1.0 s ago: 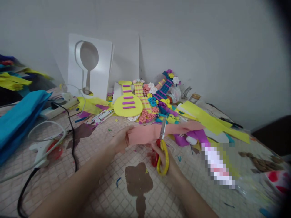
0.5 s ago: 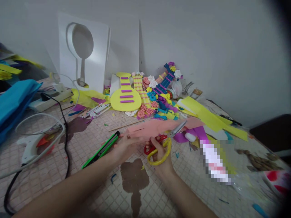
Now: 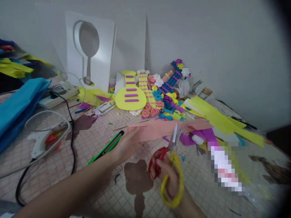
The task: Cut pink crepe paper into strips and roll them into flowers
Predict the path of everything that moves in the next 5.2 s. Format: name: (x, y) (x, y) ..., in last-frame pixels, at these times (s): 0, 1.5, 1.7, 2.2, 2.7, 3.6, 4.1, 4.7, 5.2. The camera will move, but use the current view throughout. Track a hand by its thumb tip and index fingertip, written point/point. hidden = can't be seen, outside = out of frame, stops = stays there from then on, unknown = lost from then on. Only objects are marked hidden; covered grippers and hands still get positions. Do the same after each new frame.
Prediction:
scissors with red and yellow handles: (171, 156) hidden (153, 170) (152, 168) (152, 169) (151, 167) stops
left hand: (141, 128)/(146, 126) (134, 125)/(140, 121) (134, 125)/(141, 123) (134, 125)/(141, 123) (135, 126)/(141, 123) (138, 126)/(144, 122) stops

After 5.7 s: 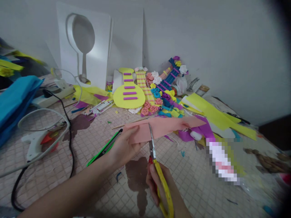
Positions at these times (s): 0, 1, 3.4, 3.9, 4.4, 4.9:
scissors with red and yellow handles: (154, 162) (155, 163) hidden (167, 134) (172, 134) (173, 135)
long pink crepe paper strip: (165, 125) (165, 126) hidden (173, 98) stops
small pink crepe paper piece: hidden hidden (143, 138) (149, 140) stops
left hand: (139, 127)/(144, 122) (141, 127)/(145, 124) (148, 134)/(144, 124) (152, 140)/(151, 138) (147, 137)/(146, 141) (144, 141)/(143, 143)

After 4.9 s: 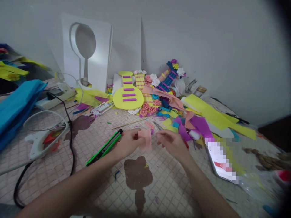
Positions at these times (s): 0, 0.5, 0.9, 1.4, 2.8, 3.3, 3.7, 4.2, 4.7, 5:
small pink crepe paper piece: (145, 139) (147, 138) (147, 139) (146, 147) (149, 139) (150, 141) (150, 137) (149, 140) stops
left hand: (142, 140)/(141, 142) (145, 136)/(143, 140) (146, 134)/(143, 139) (147, 141)/(143, 144) (149, 139)/(147, 144) (151, 143)/(149, 152) (138, 127)/(138, 131) (150, 139)/(149, 144) (150, 141)/(149, 148) (150, 142)/(148, 150)
right hand: (159, 135)/(158, 136) (149, 136)/(152, 145) (153, 136)/(153, 142) (153, 144)/(146, 143) (153, 137)/(156, 135) (153, 139)/(154, 134) (154, 136)/(156, 133) (151, 139)/(152, 135) stops

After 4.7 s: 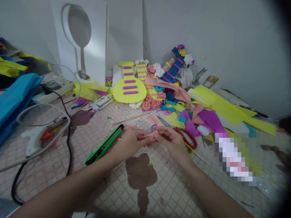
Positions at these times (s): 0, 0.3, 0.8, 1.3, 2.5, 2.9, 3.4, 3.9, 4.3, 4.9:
right hand: (156, 134)/(157, 130) (156, 134)/(158, 130) (157, 134)/(159, 129) (155, 136)/(158, 129) (162, 130)/(166, 126) (160, 132)/(163, 128) (161, 131)/(166, 127) (163, 130)/(165, 130) (165, 127)/(164, 125) (156, 136)/(154, 137)

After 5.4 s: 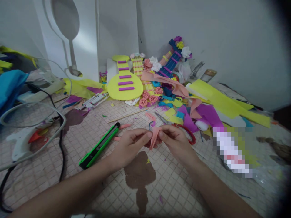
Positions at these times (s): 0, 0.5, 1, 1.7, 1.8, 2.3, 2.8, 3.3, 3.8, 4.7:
small pink crepe paper piece: (154, 136) (152, 137) (150, 139) (148, 141) (148, 141) (146, 145) (149, 145) (148, 141) (150, 144) (146, 140)
left hand: (153, 134)/(155, 146) (156, 140)/(156, 141) (152, 136)/(146, 146) (150, 136)/(148, 146) (150, 137)/(150, 146) (150, 134)/(146, 147) (150, 137)/(150, 147) (153, 141)/(152, 134) (153, 142)/(146, 150) (149, 139)/(140, 147)
right hand: (158, 133)/(157, 133) (157, 133)/(155, 133) (157, 134)/(156, 134) (157, 135)/(156, 136) (157, 135)/(155, 136) (155, 138)/(152, 140) (156, 137)/(154, 137) (153, 136)/(152, 137) (153, 136)/(152, 136) (153, 136)/(152, 141)

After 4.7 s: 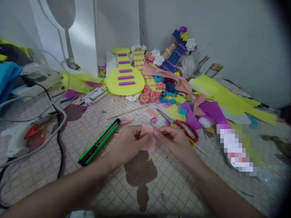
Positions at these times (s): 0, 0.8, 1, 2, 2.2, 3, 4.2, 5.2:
small pink crepe paper piece: (148, 137) (147, 134) (147, 134) (151, 141) (152, 142) (152, 141) (151, 144) (151, 145)
left hand: (150, 136)/(141, 145) (149, 130)/(141, 141) (149, 129)/(141, 139) (151, 133)/(149, 132) (151, 133)/(151, 133) (147, 123)/(147, 128) (155, 134)/(152, 137) (154, 135)/(153, 142)
right hand: (155, 133)/(153, 138) (167, 121)/(156, 122) (165, 123)/(158, 120) (155, 133)/(153, 134) stops

